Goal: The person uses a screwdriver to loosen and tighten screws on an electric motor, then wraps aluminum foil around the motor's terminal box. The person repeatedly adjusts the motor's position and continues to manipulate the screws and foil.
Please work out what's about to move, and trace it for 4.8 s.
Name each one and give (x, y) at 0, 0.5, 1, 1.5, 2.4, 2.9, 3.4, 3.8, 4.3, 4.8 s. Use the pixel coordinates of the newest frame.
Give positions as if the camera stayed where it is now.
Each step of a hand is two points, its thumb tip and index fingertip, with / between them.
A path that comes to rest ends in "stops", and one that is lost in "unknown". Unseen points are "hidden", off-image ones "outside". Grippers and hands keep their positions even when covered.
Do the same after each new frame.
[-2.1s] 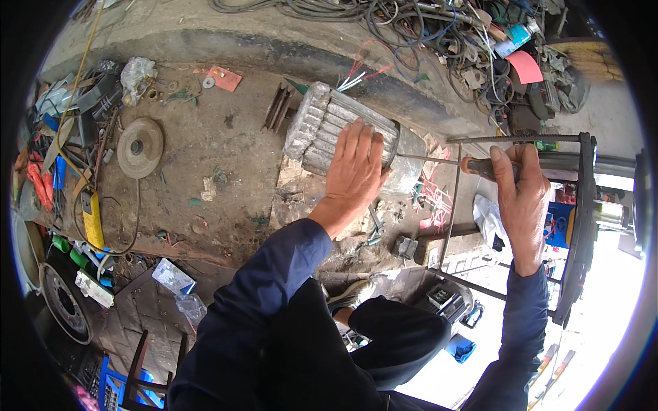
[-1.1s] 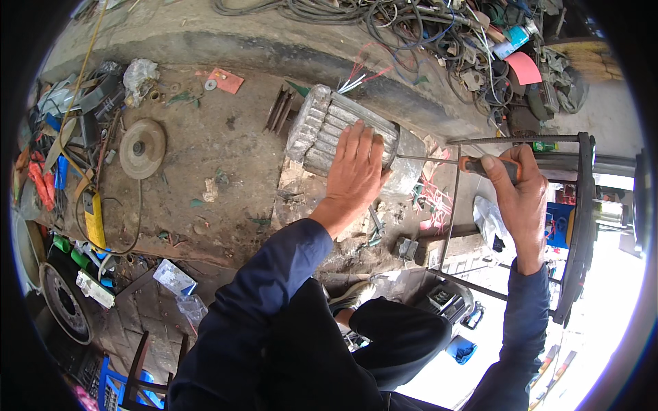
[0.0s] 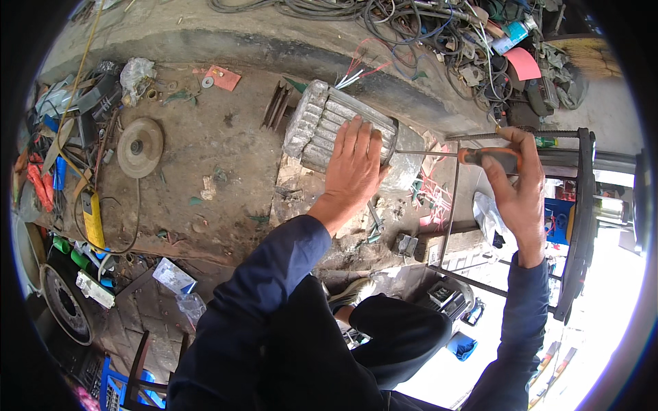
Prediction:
orange and black screwdriver: (469, 156) (474, 155) (472, 155) (476, 154) (493, 168) (527, 210) (405, 227) (391, 228) (421, 232) (421, 232)
left hand: (388, 168)/(379, 132) (387, 169)/(378, 132) (387, 169)/(379, 133) (387, 168)/(378, 132) (387, 167)/(376, 132) (383, 165)/(374, 130) (379, 166)/(372, 129) (376, 165)/(371, 129) (372, 112)/(355, 99) (366, 118)/(355, 107)
right hand: (488, 152)/(504, 140) (483, 151)/(504, 140) (483, 151)/(502, 140) (482, 148)/(501, 141) (474, 161)/(492, 146) (483, 173)/(498, 160) (398, 231)/(394, 233) (377, 233)/(383, 241) (409, 124)/(414, 137) (398, 125)/(414, 138)

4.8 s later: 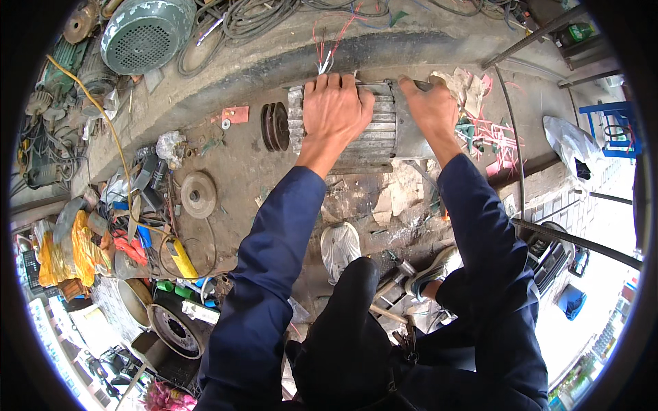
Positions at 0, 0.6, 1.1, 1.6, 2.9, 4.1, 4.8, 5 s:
silver ribbed electric motor: (361, 125) (364, 164) (367, 183) (364, 181) (367, 182) (366, 189) stops
left hand: (359, 91)/(347, 85) (372, 181)/(355, 149) (370, 220)/(357, 191) (328, 241)/(314, 218) (317, 145)/(319, 138) (327, 203)/(324, 183) (308, 172)/(307, 165) (298, 202)/(288, 185)
right hand: (401, 80)/(433, 84) (428, 135)/(428, 139) (426, 168)/(436, 163) (422, 163)/(430, 165) (409, 194)/(442, 185) (334, 216)/(339, 186) (330, 221)/(330, 214) (324, 225)/(326, 217)

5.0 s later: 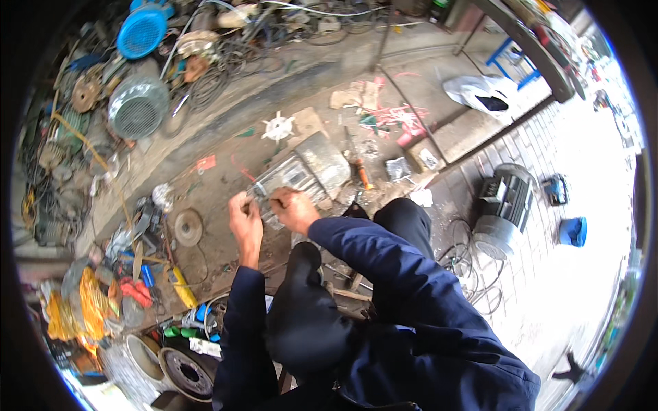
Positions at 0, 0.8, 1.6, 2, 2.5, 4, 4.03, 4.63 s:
small silver foil-like plate: (428, 158) (428, 158) (429, 165) (429, 168) (426, 166) (299, 146) (297, 148) (294, 154)
left hand: (255, 201)/(246, 191) (264, 206)/(265, 202) (272, 213)/(274, 208) (276, 212)/(278, 207) (279, 216)/(272, 203) (290, 187)/(292, 173) stops
right hand: (272, 204)/(273, 201) (394, 151)/(392, 147) (411, 157)/(414, 152) (430, 159)/(432, 149) (425, 164)/(428, 158) (319, 140)/(316, 140) (318, 141)/(315, 141) (313, 148)/(309, 148)

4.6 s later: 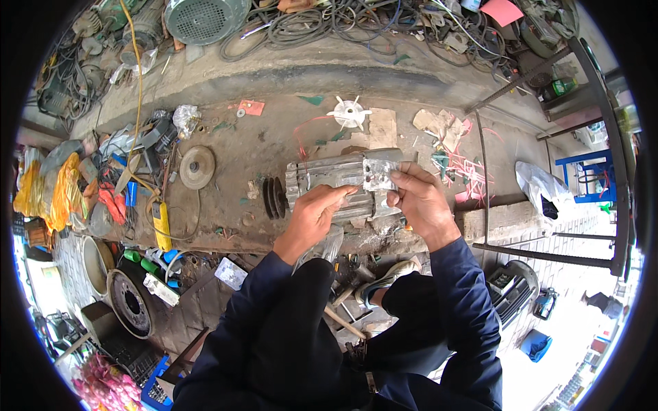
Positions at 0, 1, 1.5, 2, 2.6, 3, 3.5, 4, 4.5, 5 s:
small silver foil-like plate: (379, 175) (351, 199) (351, 198) (351, 199) (355, 211) (356, 214) (353, 214) (348, 211) (353, 203) (349, 206)
left hand: (342, 199)/(352, 187) (336, 212)/(332, 186) (291, 147)/(291, 133) (295, 148)/(318, 147) (308, 174)/(316, 182) (315, 208)/(319, 207) (318, 207)/(323, 205) (329, 207)/(331, 205) (358, 195)/(366, 160) (305, 176)/(312, 163)
right hand: (396, 174)/(389, 169) (368, 192)/(366, 191) (369, 193)/(368, 190) (369, 196)/(367, 189) (369, 204)/(360, 200) (368, 208)/(361, 206) (366, 208)/(359, 205) (359, 207)/(350, 202) (360, 199)/(353, 201) (361, 201)/(352, 202)

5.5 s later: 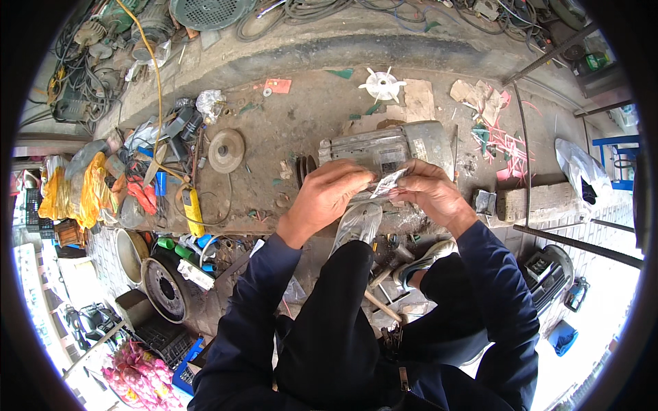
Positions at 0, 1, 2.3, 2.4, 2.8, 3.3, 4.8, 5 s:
small silver foil-like plate: (388, 183) (391, 182) (383, 172) (382, 170) (383, 167) (384, 163) stops
left hand: (361, 184)/(369, 175) (362, 183)/(369, 181) (352, 170)/(352, 157) (354, 169)/(352, 157) (355, 167)/(354, 160) (358, 165)/(357, 159) (362, 169)/(357, 159) (367, 181)/(361, 164)
right hand: (403, 181)/(396, 172) (404, 180)/(401, 173) (399, 172)/(405, 173) (399, 169)/(403, 171) (400, 168)/(404, 168) (399, 164)/(403, 161) (398, 152)/(403, 149) (398, 153)/(403, 150)

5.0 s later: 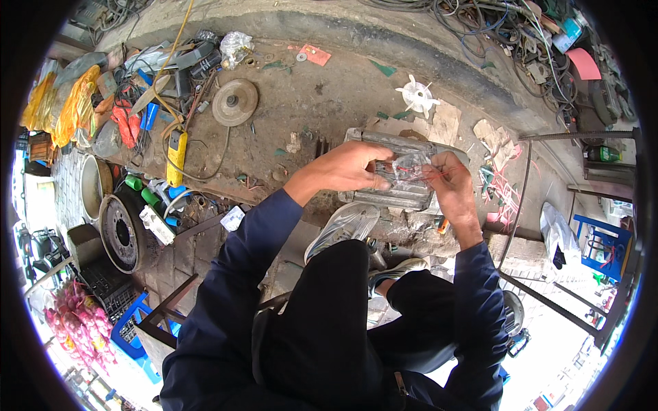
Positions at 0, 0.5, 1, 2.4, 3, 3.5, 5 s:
small silver foil-like plate: (408, 169) (406, 168) (399, 171) (401, 168) (395, 172) (393, 174) (390, 168)
left hand: (387, 185)/(384, 166) (386, 189)/(380, 171) (381, 179)/(394, 159) (376, 168)/(374, 162) (372, 166)/(375, 162) (369, 166)/(373, 161) (369, 163)/(374, 151)
right hand: (424, 169)/(428, 167) (420, 170)/(426, 168) (411, 175)/(417, 173) (400, 167)/(403, 163) (397, 174)/(397, 160) (392, 177)/(395, 165) (391, 164)/(402, 168)

